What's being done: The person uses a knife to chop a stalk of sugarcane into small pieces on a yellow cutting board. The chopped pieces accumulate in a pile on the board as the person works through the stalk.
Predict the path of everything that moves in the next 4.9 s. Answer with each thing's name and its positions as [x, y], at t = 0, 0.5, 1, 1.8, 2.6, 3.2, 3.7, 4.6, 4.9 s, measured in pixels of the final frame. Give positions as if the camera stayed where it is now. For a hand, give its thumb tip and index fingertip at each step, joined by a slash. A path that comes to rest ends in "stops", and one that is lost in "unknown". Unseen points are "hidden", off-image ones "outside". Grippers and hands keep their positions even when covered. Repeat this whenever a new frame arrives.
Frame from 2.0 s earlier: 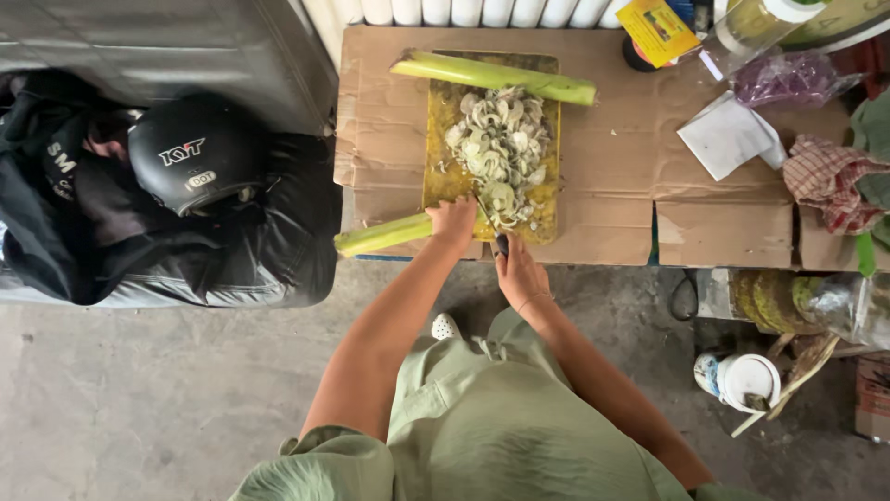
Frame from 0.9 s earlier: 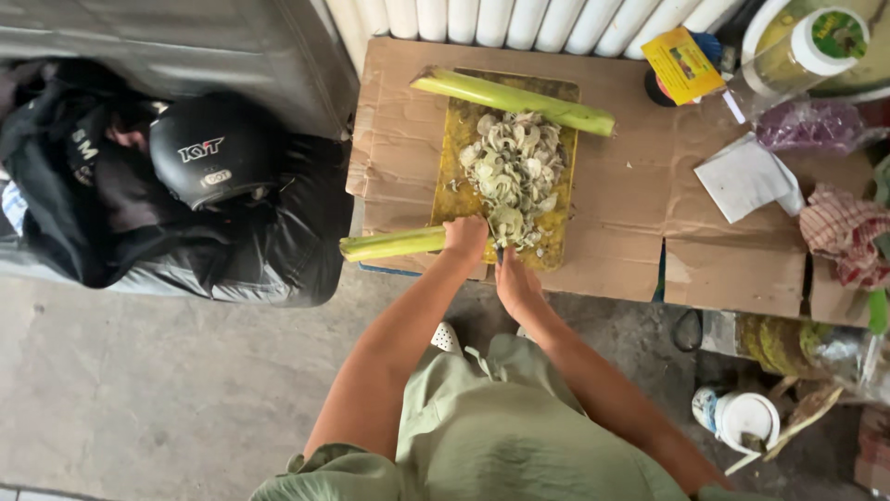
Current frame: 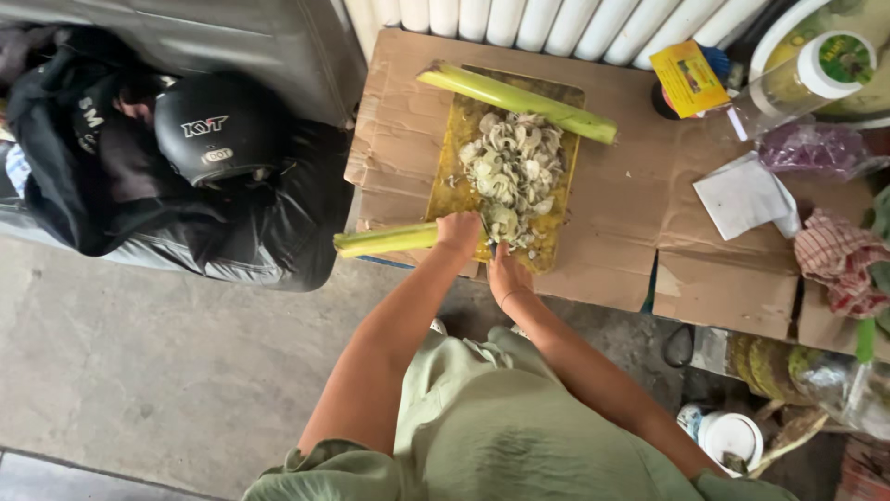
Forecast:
green sugarcane stalk: [406, 237] [409, 235] [412, 240] [412, 239] [407, 247] [408, 247] [406, 248] [411, 257] [411, 262]
black-handled knife: [491, 239] [498, 256] [513, 254] [539, 263] [525, 187] [540, 157] [513, 228] [487, 200] [502, 241]
right hand: [491, 262]/[503, 250] [497, 278]/[509, 267] [516, 275]/[527, 258] [562, 278]/[558, 262] [548, 205]/[544, 189] [555, 184]/[557, 173] [520, 249]/[523, 226] [498, 215]/[495, 197] [510, 259]/[512, 240]

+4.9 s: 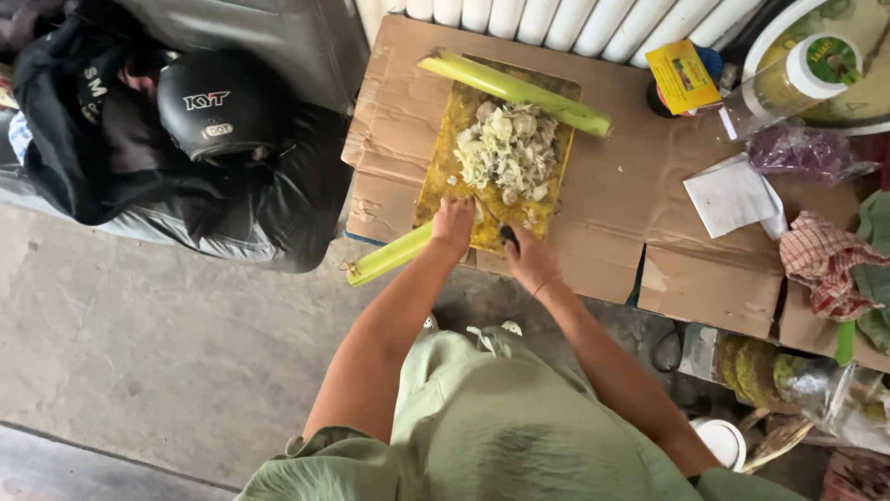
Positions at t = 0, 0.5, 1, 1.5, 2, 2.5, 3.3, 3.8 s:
black-handled knife: [501, 225] [490, 228] [487, 223] [483, 218] [490, 230] [495, 229] [487, 232] [488, 232]
right hand: [508, 243]/[510, 226] [497, 254]/[501, 233] [490, 250]/[496, 228] [490, 240]/[496, 229] [497, 255]/[502, 231] [502, 248]/[509, 247] [493, 256]/[504, 246] [489, 249]/[499, 239]

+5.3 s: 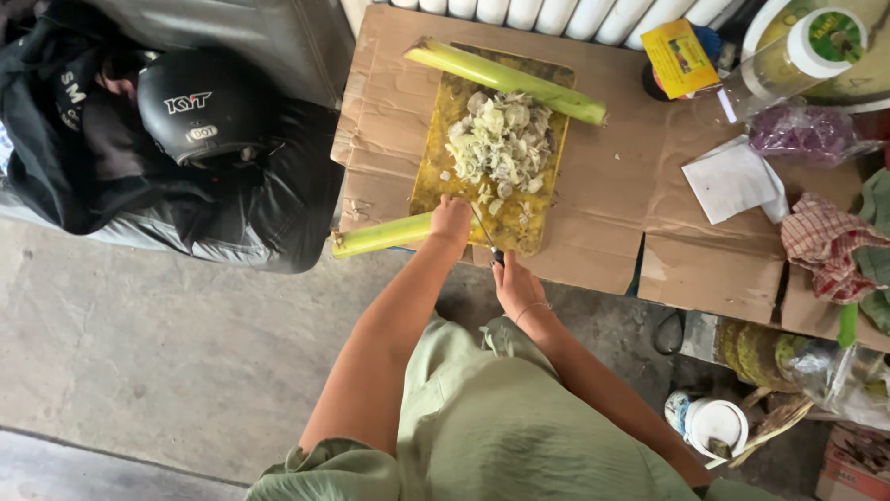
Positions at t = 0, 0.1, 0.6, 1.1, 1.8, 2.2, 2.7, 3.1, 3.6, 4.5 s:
black-handled knife: [489, 241] [489, 240] [486, 235] [484, 227] [496, 240] [491, 229] [491, 241] [490, 240] [493, 238] [514, 263]
right hand: [496, 263]/[506, 259] [494, 262]/[506, 250] [489, 258]/[502, 247] [484, 245]/[498, 239] [497, 262]/[511, 247] [497, 252]/[508, 247] [492, 261]/[506, 249] [492, 263]/[505, 250] [496, 260]/[506, 251] [525, 280]/[534, 276]

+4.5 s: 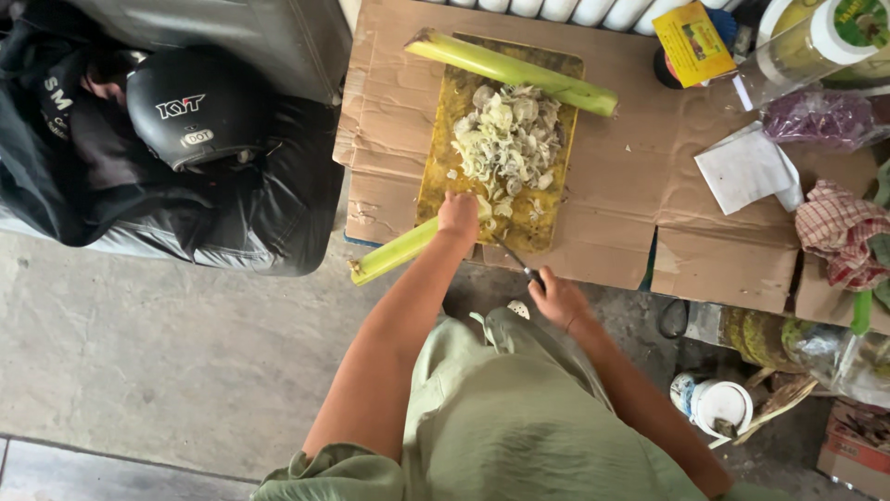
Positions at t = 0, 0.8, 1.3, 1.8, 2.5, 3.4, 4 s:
black-handled knife: [521, 263] [500, 241] [497, 239] [496, 237] [490, 227] [499, 226] [494, 234]
right hand: [532, 280]/[542, 276] [505, 260]/[516, 248] [502, 259]/[513, 254] [496, 255]/[509, 244] [491, 244]/[502, 234] [502, 244]/[511, 239] [500, 256]/[513, 252]

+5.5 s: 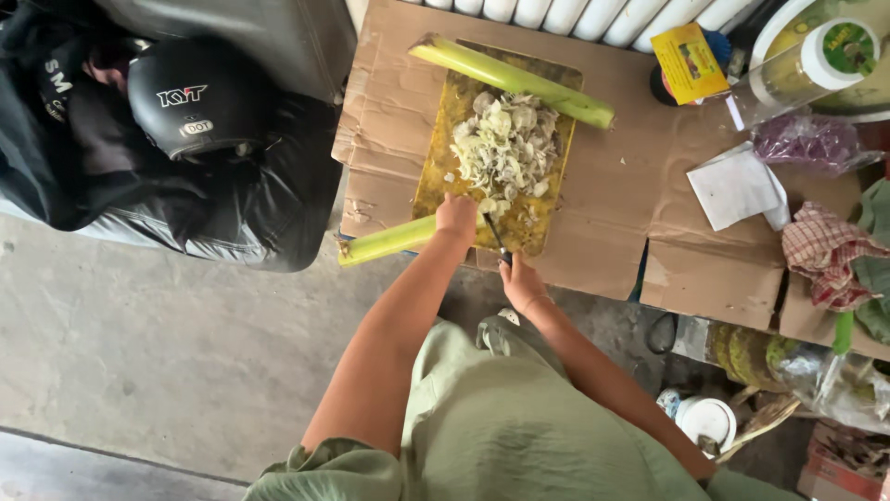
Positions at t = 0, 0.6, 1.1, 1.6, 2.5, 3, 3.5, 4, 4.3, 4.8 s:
black-handled knife: [499, 244] [496, 232] [492, 232] [492, 236] [485, 223] [498, 221] [493, 233] [488, 217] [493, 227] [494, 237]
right hand: [501, 257]/[510, 255] [502, 255]/[513, 253] [498, 254]/[509, 250] [497, 257]/[510, 250] [485, 235]/[495, 231] [503, 246]/[511, 249] [499, 256]/[511, 250] [492, 238]/[504, 232] [499, 246]/[508, 241] [499, 257]/[512, 247]

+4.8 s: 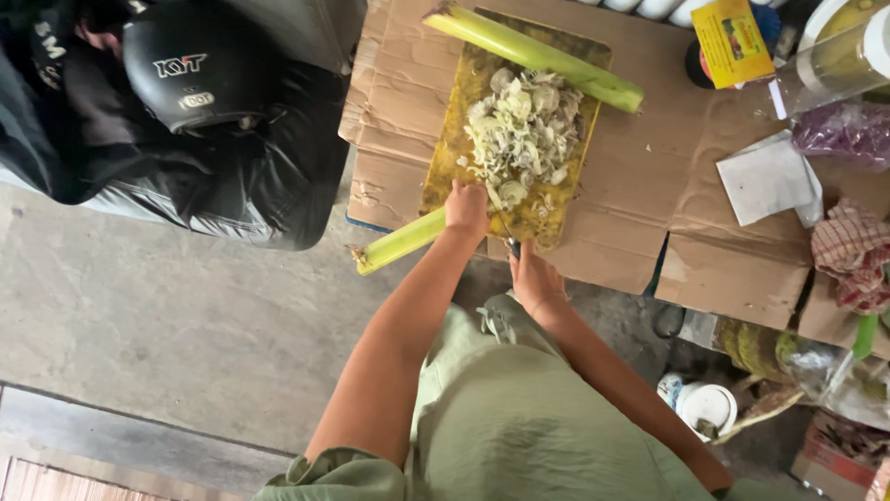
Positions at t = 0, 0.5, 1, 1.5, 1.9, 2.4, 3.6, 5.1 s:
green sugarcane stalk: [419, 232] [420, 234] [420, 220] [419, 213] stops
black-handled knife: [508, 235] [509, 226] [529, 227] [517, 228] [512, 234] [507, 220] [504, 222] [510, 226]
left hand: [479, 217]/[479, 202] [483, 218]/[478, 195] [472, 200]/[477, 182] [478, 195]/[479, 181] [483, 204]/[482, 197] stops
right hand: [512, 257]/[526, 247] [513, 251]/[526, 243] [533, 251]/[543, 251] [518, 252]/[529, 249] [517, 258]/[530, 253] [508, 239]/[520, 231] [506, 241]/[519, 226] [510, 246]/[521, 238]

